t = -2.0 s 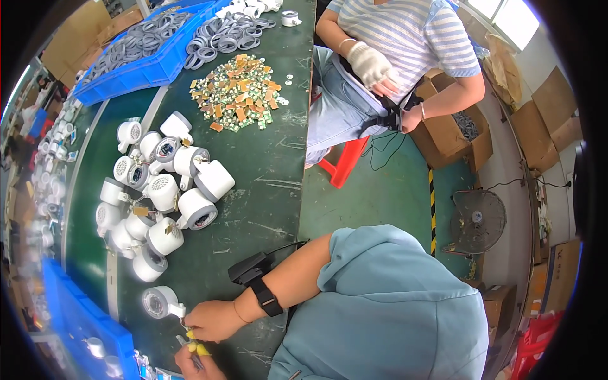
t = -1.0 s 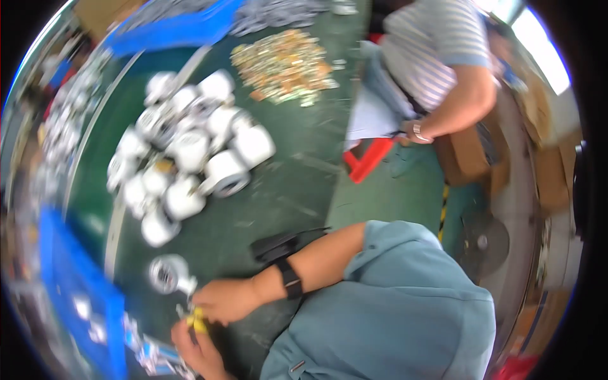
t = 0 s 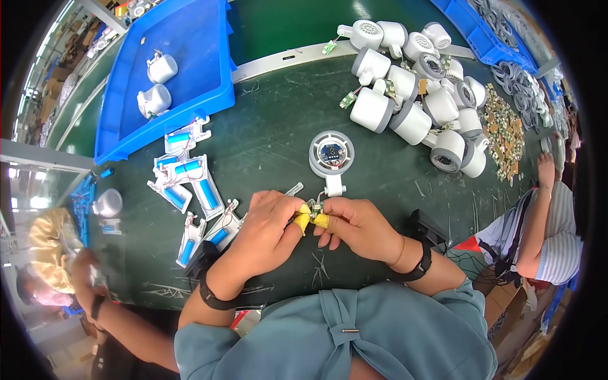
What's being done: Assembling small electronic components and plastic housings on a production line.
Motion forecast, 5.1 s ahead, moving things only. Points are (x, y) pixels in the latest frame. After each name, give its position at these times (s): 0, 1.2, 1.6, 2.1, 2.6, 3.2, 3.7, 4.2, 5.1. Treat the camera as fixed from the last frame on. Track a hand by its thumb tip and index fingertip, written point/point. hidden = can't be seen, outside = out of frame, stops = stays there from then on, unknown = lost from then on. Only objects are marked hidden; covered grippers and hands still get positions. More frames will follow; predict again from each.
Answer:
white fan head with grey rim: (332, 153) (331, 152) (331, 155) (328, 155) (322, 159) (327, 176) (325, 269) (305, 250) (102, 223)
white handle shell with blue battery: (288, 204) (293, 214) (287, 210) (280, 196) (282, 205) (290, 231) (277, 267) (262, 263) (129, 217)
left hand: (296, 223)/(302, 210) (303, 221)/(311, 213) (296, 219)/(307, 205) (308, 221)/(308, 206) (300, 221)/(304, 210) (313, 235)/(316, 218) (299, 254)/(310, 243) (280, 248)/(289, 230) (179, 210)/(171, 200)
right hand: (326, 219)/(316, 222) (327, 212)/(326, 215) (323, 213)/(323, 214) (353, 193)/(365, 156) (324, 188)/(345, 144) (360, 161)/(353, 141) (329, 214)/(301, 216) (334, 212)/(305, 210) (320, 222)/(302, 214)

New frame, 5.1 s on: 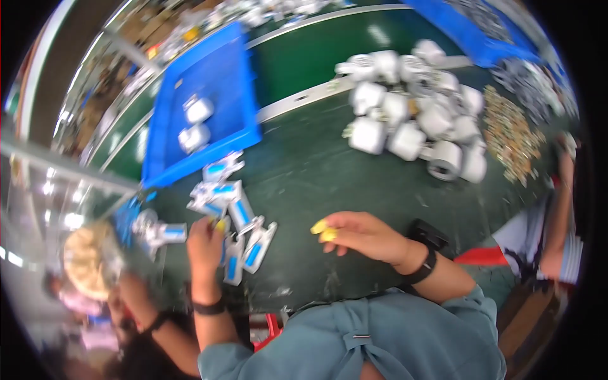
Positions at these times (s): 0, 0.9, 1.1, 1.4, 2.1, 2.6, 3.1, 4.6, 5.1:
white fan head with grey rim: (395, 107) (395, 107) (395, 107) (395, 107) (383, 128) (315, 199) (328, 198) stops
white handle shell with blue battery: hidden (209, 256) (209, 256) (229, 258) (327, 262) (307, 235) (304, 233) (309, 227) (314, 233)
left hand: (217, 229)/(210, 221) (206, 236)/(204, 226) (206, 243)/(209, 234) (220, 264)/(225, 253) (322, 265)/(331, 258) (309, 246)/(321, 234) (310, 248)/(316, 237) (312, 242)/(312, 235) (315, 250)/(317, 237)
right hand: (329, 235)/(316, 229) (426, 116)/(421, 115) (436, 163)/(427, 162) (420, 183)/(412, 179) (370, 150)/(380, 156) (337, 209)/(326, 210) (338, 234)/(329, 235) (330, 235)/(326, 246) (331, 239)/(327, 240)

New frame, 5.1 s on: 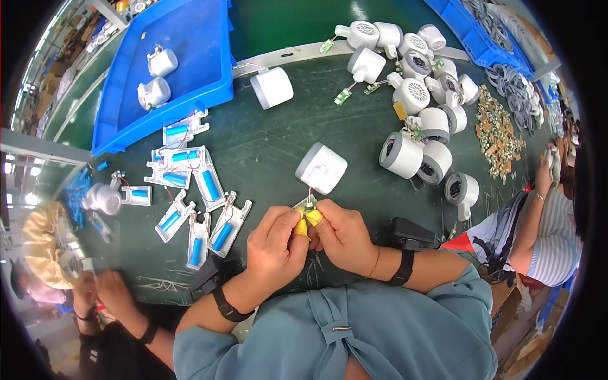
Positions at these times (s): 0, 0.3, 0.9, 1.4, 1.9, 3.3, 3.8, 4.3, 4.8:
white fan head with grey rim: (321, 168) (320, 167) (321, 167) (316, 172) (326, 182) (107, 236) stops
white fan head with grey rim: (272, 87) (272, 87) (272, 87) (272, 87) (272, 87) (277, 83) (331, 217) (311, 202) (309, 181)
white handle shell with blue battery: (296, 211) (295, 210) (291, 216) (287, 221) (298, 227) (119, 252) stops
left hand: (296, 230)/(300, 216) (297, 229)/(302, 215) (295, 223)/(300, 200) (296, 227)/(300, 206) (304, 235)/(307, 217) (282, 104)/(255, 69) (283, 216)/(323, 195) (210, 224)/(218, 198) (227, 204)/(228, 191)
right hand: (315, 217)/(309, 219) (316, 215)/(310, 218) (310, 227)/(307, 210) (322, 197)/(331, 150) (326, 205)/(341, 157) (326, 198)/(320, 175) (353, 187)/(345, 152) (366, 223)/(361, 209) (305, 228)/(299, 235)

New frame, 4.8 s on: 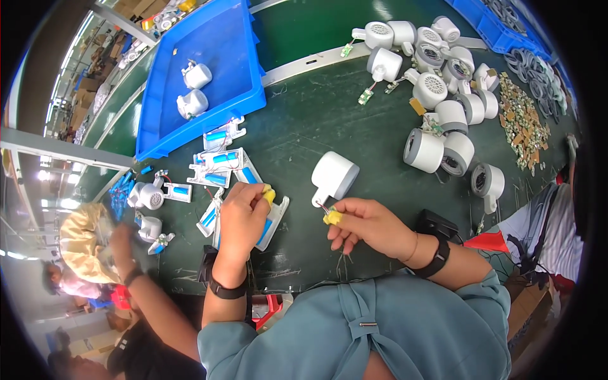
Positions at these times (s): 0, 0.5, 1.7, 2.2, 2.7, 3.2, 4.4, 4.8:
white handle shell with blue battery: (270, 224) (311, 242) (287, 214) (284, 213) (284, 213) (286, 204) (287, 209) (294, 210)
left hand: (264, 201)/(265, 189) (312, 224)/(318, 217) (315, 225)/(324, 217) (315, 227)/(321, 220) (317, 230)/(318, 221) (317, 227)/(320, 214) (310, 229)/(319, 216) (310, 232)/(320, 220)
right hand: (335, 221)/(330, 228) (339, 216)/(326, 216) (342, 222)/(332, 225) (340, 223)/(332, 225) (338, 224)/(333, 219) (335, 224)/(338, 219) (331, 228)/(339, 226) (329, 227)/(336, 232)

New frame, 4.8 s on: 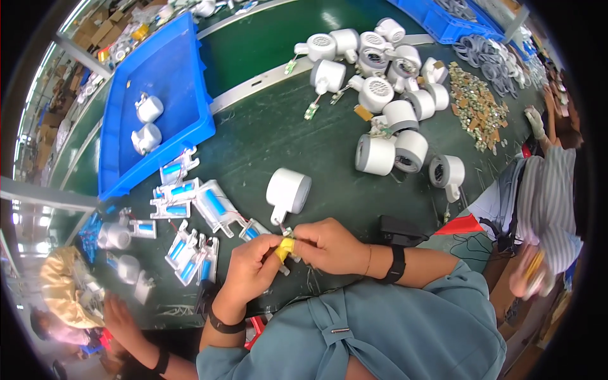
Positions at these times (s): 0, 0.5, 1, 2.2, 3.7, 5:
white fan head with grey rim: (288, 191) (285, 193) (284, 186) hidden (303, 174) (303, 174)
white handle shell with blue battery: (257, 235) (277, 231) hidden hidden (270, 232) (270, 232)
white handle shell with blue battery: (217, 206) (252, 178) hidden (252, 174) stops
left hand: (276, 253)/(283, 240) (284, 238)/(293, 231) (274, 236)/(279, 228) (273, 244)/(274, 233) (280, 284)/(284, 264) (250, 269)/(257, 257)
right hand: (293, 246)/(301, 249) (277, 241)/(284, 249) (292, 239)/(293, 246) (296, 258)/(297, 254) (336, 297)/(335, 297) (316, 251)/(325, 269)

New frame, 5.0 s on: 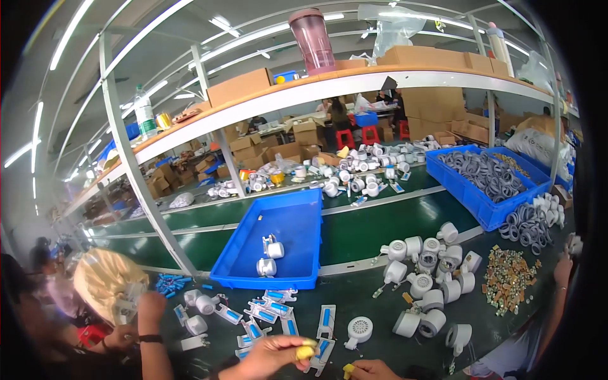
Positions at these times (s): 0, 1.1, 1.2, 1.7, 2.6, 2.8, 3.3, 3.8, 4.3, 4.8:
white fan head with grey rim: (360, 330) (360, 330) (360, 330) (355, 341) (483, 264) stops
white fan head with grey rim: (458, 336) (458, 336) (458, 336) (458, 336) (458, 336) (458, 336) (385, 347) (350, 324) stops
left hand: (309, 349)/(315, 347) (265, 378)/(274, 363) outside outside (255, 369)/(261, 357) (293, 354)/(296, 342) (317, 368)/(325, 361) (325, 365)/(333, 361) stops
right hand: (347, 362)/(347, 378) outside (341, 379)/(343, 379) (362, 357)/(359, 357) (473, 343)/(479, 336) (457, 368)/(462, 361) outside/(368, 378) (347, 360)/(338, 360) (345, 365)/(339, 367) (344, 367)/(341, 369)

